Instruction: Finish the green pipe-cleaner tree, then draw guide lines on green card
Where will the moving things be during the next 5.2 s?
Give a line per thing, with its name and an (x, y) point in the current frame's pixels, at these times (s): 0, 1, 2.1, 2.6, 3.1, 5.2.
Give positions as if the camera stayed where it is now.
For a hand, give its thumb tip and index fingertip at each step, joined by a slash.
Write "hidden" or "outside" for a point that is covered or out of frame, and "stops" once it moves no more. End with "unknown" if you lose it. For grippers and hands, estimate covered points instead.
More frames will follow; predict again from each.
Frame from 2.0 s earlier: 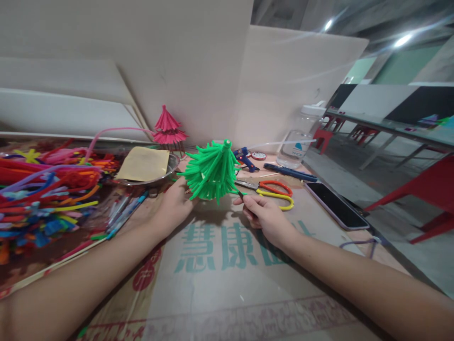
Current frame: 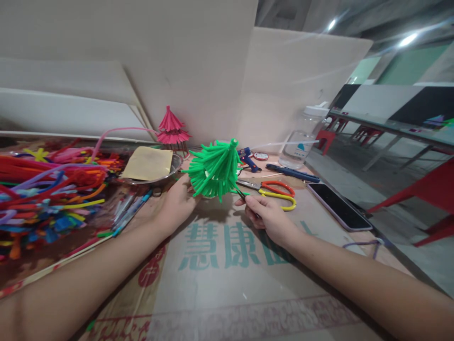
right hand: (243, 196)/(237, 207) (242, 196)/(237, 206) (241, 198)/(236, 206) (238, 202)/(233, 209) (235, 203)/(232, 208) (241, 197)/(240, 207)

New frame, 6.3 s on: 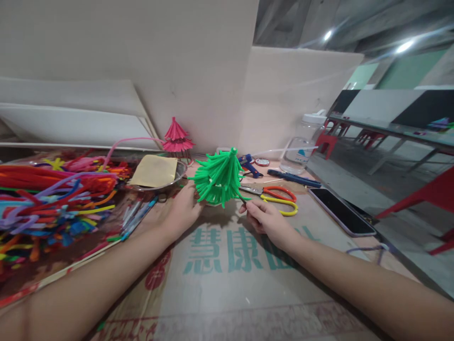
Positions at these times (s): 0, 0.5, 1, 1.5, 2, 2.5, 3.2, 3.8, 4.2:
right hand: (244, 201)/(241, 213) (242, 204)/(239, 214) (245, 201)/(242, 210) (243, 202)/(242, 212) (244, 202)/(241, 211) (252, 193)/(246, 202) (247, 196)/(244, 204) (246, 198)/(242, 205) (243, 201)/(239, 208)

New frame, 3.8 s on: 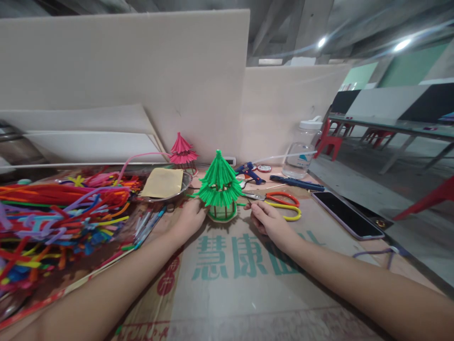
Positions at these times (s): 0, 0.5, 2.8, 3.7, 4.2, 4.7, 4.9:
green pipe cleaner: (241, 205) (241, 205) (263, 149) (385, 158) (284, 147) (306, 201) (305, 204)
left hand: (209, 206)/(210, 208) (211, 206)/(214, 207) (199, 171)/(192, 187) (211, 179)/(210, 159) (202, 184)/(164, 228) (216, 195)/(214, 175) (224, 193)/(223, 179)
right hand: (249, 204)/(246, 211) (246, 207)/(243, 215) (328, 139)/(323, 133) (354, 183)/(326, 189) (298, 161)/(284, 164) (249, 193)/(246, 193) (247, 194)/(244, 194)

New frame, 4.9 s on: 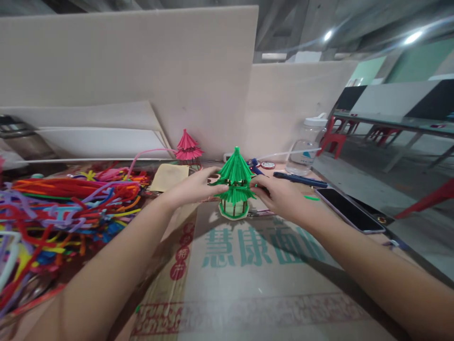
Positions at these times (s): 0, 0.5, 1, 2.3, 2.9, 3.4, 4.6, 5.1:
green pipe cleaner: (309, 198) (304, 177) (293, 168) hidden hidden (251, 189) hidden hidden
left hand: (231, 187)/(229, 174) (232, 187)/(231, 176) (232, 187)/(230, 175) (230, 190)/(227, 190) (230, 187)/(230, 190) (230, 189)/(236, 194) stops
right hand: (253, 188)/(250, 189) (257, 184)/(250, 186) (254, 180)/(250, 182) (257, 180)/(256, 182) (260, 188)/(259, 190) (260, 189)/(255, 190) stops

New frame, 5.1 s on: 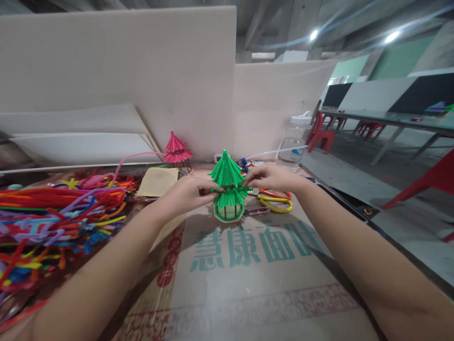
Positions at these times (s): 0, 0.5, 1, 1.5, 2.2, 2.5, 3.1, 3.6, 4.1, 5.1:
left hand: (222, 195)/(225, 197) (221, 194)/(223, 199) (214, 194)/(212, 195) (219, 193)/(219, 195) (216, 191)/(215, 196) (218, 191)/(218, 197) (214, 187)/(214, 191) (213, 188)/(216, 190) (214, 192)/(214, 192) (215, 191)/(211, 196)

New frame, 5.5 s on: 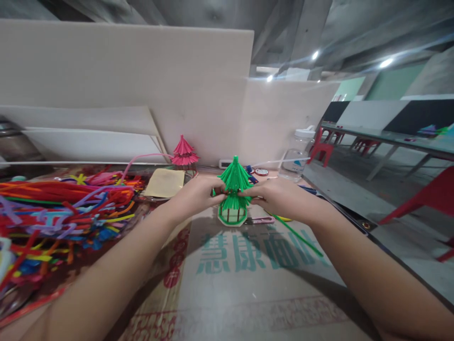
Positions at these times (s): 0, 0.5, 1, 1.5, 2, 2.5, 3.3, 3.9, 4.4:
green pipe cleaner: (292, 231) (299, 194) (300, 209) hidden hidden hidden hidden (310, 164) (287, 197)
left hand: (225, 196)/(223, 199) (228, 197)/(229, 197) (227, 193)/(227, 199) (228, 195)/(230, 201) (225, 198)/(223, 198) (223, 197)/(221, 199) (222, 198)/(221, 199) (215, 189)/(221, 191) (218, 175)/(211, 185)
right hand: (252, 199)/(240, 198) (253, 196)/(241, 196) (252, 197)/(242, 195) (251, 196)/(242, 197) (249, 195)/(240, 195) (252, 197)/(241, 197) (251, 195)/(244, 195) (307, 155)/(304, 153) (270, 182)/(265, 184)

